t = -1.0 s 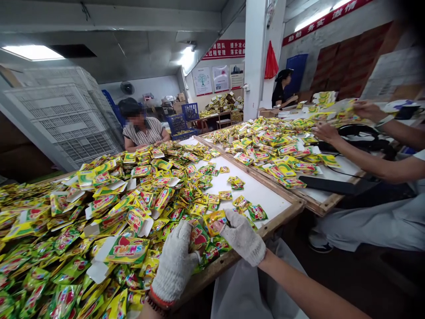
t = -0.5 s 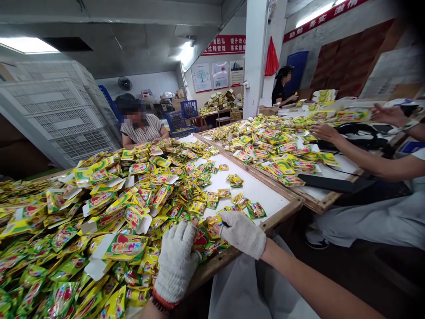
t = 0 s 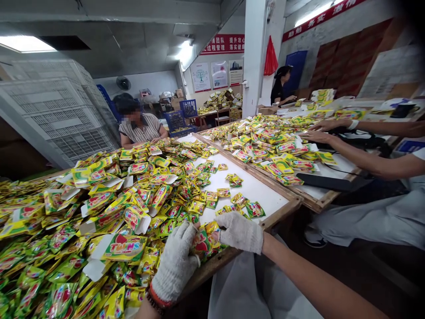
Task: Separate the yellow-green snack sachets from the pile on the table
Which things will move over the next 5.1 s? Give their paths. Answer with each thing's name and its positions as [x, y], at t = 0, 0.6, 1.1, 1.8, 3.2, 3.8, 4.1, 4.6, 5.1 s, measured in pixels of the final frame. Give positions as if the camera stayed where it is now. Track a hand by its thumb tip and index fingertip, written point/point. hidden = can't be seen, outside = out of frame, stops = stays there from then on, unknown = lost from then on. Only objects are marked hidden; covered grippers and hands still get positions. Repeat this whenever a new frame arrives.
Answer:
yellow-green snack box: [201, 241] [204, 237] [205, 238] [199, 233] hidden hidden hidden hidden hidden
bunch of yellow-green snack sachets: hidden hidden hidden hidden [213, 204] [220, 190] [213, 198] [216, 185] [207, 190]
right hand: [215, 232]/[225, 232] [214, 225]/[219, 226] [215, 231]/[215, 242] [206, 236]/[219, 244] [214, 202]/[215, 196] [220, 190]/[221, 189] [216, 198]/[213, 196] [216, 178]/[217, 182] [208, 184]/[207, 187]

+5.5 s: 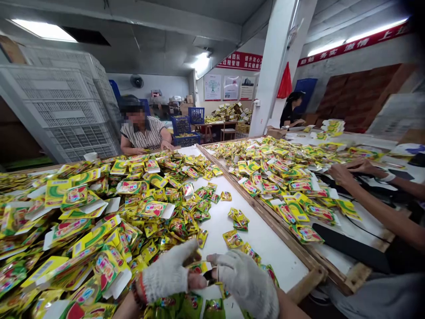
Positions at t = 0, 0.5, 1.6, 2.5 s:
bunch of yellow-green snack sachets: [217, 252] [227, 256] hidden hidden
yellow-green snack box: [200, 269] [205, 263] [207, 268] [250, 200]
left hand: [202, 274]/[199, 241] [193, 279]/[199, 248] [195, 284]/[201, 253] [215, 241]/[213, 241]
right hand: [219, 276]/[211, 277] [228, 250]/[227, 246] [219, 267]/[216, 271] [256, 219]/[251, 220]

